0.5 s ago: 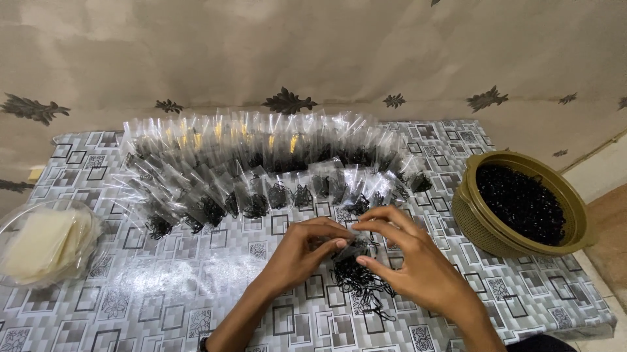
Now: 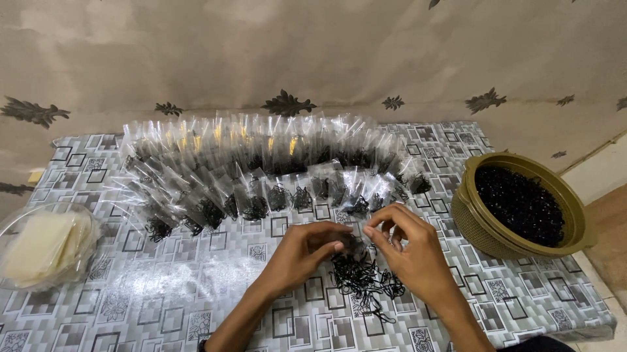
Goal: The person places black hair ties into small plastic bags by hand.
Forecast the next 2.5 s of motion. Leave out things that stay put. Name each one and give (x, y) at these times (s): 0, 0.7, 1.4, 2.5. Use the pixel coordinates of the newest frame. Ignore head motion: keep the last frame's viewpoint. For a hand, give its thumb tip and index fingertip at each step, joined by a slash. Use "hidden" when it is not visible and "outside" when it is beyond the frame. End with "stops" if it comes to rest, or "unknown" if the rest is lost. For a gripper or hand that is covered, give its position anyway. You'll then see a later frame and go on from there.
small clear plastic bag with black hair ties: (354, 243) (356, 245) (354, 250) (338, 231)
left hand: (342, 249)/(352, 231) (347, 253)/(355, 234) (345, 253)/(356, 240) (333, 233)/(344, 221)
right hand: (369, 236)/(370, 229) (371, 235)/(368, 216) (377, 225)/(360, 248) (375, 265)/(369, 258)

